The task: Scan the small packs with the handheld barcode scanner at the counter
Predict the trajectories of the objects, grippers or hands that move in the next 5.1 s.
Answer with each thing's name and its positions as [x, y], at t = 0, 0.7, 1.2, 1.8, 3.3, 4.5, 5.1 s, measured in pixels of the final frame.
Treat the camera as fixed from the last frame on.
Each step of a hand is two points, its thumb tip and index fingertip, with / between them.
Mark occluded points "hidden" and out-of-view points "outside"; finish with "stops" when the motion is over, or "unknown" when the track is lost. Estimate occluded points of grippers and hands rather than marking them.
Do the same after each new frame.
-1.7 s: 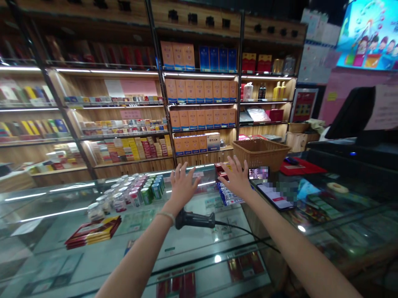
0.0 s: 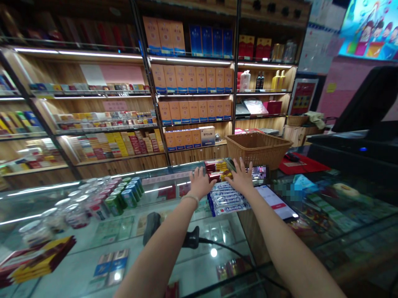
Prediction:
red and yellow snack pack: [218, 165] [218, 166] [216, 167] [196, 163] [160, 190] [137, 205] [154, 207]
left hand: [216, 180]/[209, 175] [213, 181]/[209, 182] [207, 175]/[203, 174] [185, 174]/[181, 173] [141, 206]/[140, 200] [143, 208]/[134, 192] [152, 216]/[147, 197]
right hand: [225, 176]/[231, 172] [226, 176]/[230, 175] [226, 171]/[227, 168] [210, 167]/[213, 165] [170, 192]/[174, 194] [137, 219]/[139, 211] [172, 207]/[168, 183]

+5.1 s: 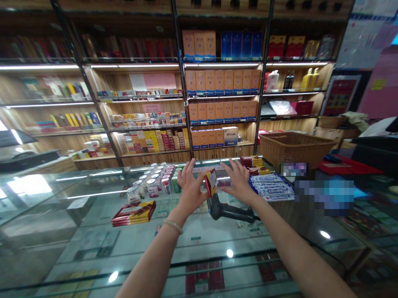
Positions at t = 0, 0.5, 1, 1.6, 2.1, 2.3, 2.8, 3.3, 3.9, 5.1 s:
red and yellow snack pack: [211, 182] [214, 183] [214, 177] [209, 178] [204, 177] [203, 176] stops
left hand: [213, 188]/[210, 172] [216, 192]/[211, 172] [210, 188]/[202, 164] [209, 187]/[205, 170] [203, 185]/[199, 170] [203, 185]/[198, 170] stops
right hand: [223, 185]/[221, 165] [222, 186]/[219, 170] [225, 182]/[223, 169] [223, 182]/[219, 167] [223, 196]/[221, 180] [220, 222]/[219, 196] [226, 214]/[223, 204] [230, 212]/[227, 197] [230, 210]/[228, 198] [225, 211]/[224, 202]

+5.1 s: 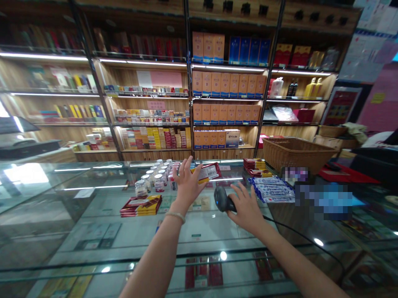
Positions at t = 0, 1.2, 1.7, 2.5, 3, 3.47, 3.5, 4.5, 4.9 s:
red and yellow snack pack: [206, 173] [210, 174] [212, 174] [213, 175] [212, 173] [216, 172] [216, 172] [174, 181] [138, 198]
left hand: [207, 181]/[202, 167] [208, 184]/[206, 167] [206, 184]/[205, 165] [211, 177]/[209, 179] [201, 170]/[200, 173] [206, 175]/[197, 160] [207, 177]/[197, 159] [162, 190]/[161, 168] [128, 208]/[131, 186]
right hand: [229, 208]/[228, 200] [222, 181]/[221, 164] [219, 183]/[220, 166] [210, 184]/[211, 170] [218, 183]/[223, 164] [224, 179]/[226, 165] [224, 179]/[226, 165] [187, 191]/[191, 172] [153, 205]/[161, 187]

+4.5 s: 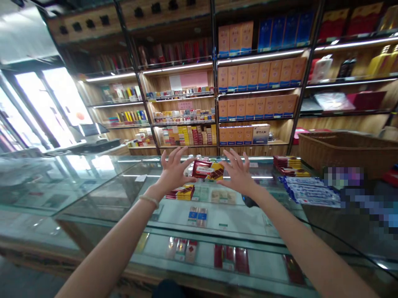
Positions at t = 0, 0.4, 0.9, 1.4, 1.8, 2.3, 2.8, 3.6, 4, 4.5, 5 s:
red and yellow snack pack: [208, 171] [182, 182] [180, 186] stops
left hand: [196, 178]/[195, 160] [171, 189]/[172, 173] [171, 196]/[171, 181] [172, 197]/[172, 184] [170, 196]/[168, 186] [170, 195]/[168, 191] [172, 188]/[168, 170] [206, 182]/[204, 162] [223, 175]/[220, 158] [249, 172]/[245, 156] [265, 168]/[260, 154]
right hand: [216, 181]/[220, 165] [190, 189]/[194, 176] [185, 193]/[191, 182] [185, 196]/[190, 185] [188, 197]/[196, 185] [188, 198]/[194, 189] [191, 195]/[193, 177] [216, 188]/[217, 169] [236, 182]/[235, 164] [271, 177]/[271, 161] [284, 172]/[285, 160]

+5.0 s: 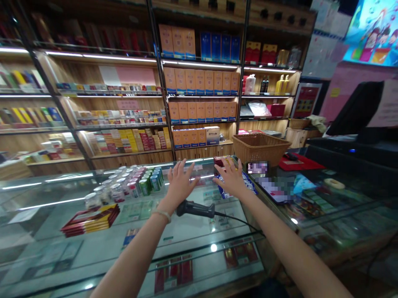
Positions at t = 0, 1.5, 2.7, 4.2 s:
red and yellow snack pack: [223, 159] [223, 159] [223, 160] [181, 163]
left hand: [197, 177]/[194, 164] [225, 170]/[217, 165] [221, 169]/[213, 169] [169, 172]/[166, 170]
right hand: [214, 178]/[216, 166] [232, 169]/[235, 165] [230, 169]/[232, 168] [192, 168]/[192, 165]

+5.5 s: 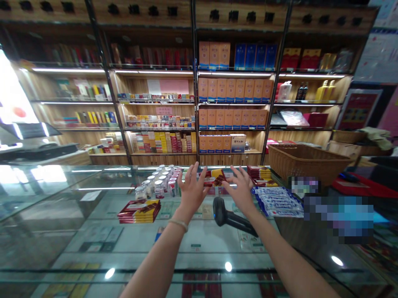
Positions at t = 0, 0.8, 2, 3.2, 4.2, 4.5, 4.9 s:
red and yellow snack pack: [213, 177] [213, 188] [215, 183] [209, 182] stops
black handheld barcode scanner: [231, 218] [231, 218] [231, 218] [234, 210] [237, 208] [232, 213] [229, 219]
left hand: [207, 188]/[206, 169] [215, 192]/[211, 175] [210, 193]/[208, 176] [204, 191]/[204, 175] stops
right hand: [224, 180]/[224, 184] [222, 192]/[223, 172] [227, 189]/[226, 173] [236, 217]/[233, 204] [238, 215]/[237, 200] [234, 219]/[232, 210] [225, 228]/[228, 215]

